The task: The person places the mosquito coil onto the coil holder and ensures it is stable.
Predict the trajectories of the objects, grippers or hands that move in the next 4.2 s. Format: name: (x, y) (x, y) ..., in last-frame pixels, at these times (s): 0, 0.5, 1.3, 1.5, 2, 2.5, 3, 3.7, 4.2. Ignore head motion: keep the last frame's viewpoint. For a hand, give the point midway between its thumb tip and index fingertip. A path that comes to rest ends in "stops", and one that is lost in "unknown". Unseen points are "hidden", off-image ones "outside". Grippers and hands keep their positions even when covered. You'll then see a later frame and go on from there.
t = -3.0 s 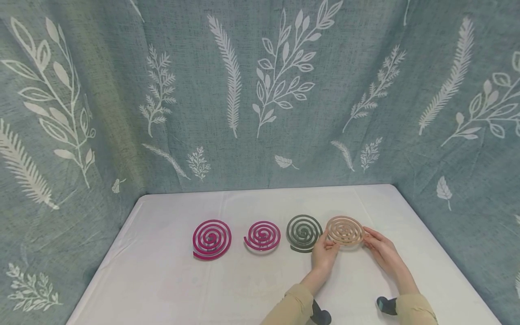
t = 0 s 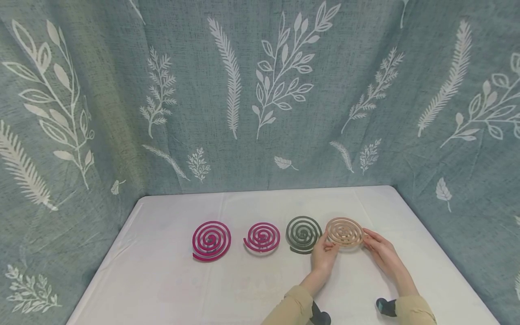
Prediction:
left hand: (320, 235) (321, 235) (321, 235) (321, 235) (321, 235) (321, 235) (321, 236) (320, 237) (321, 248)

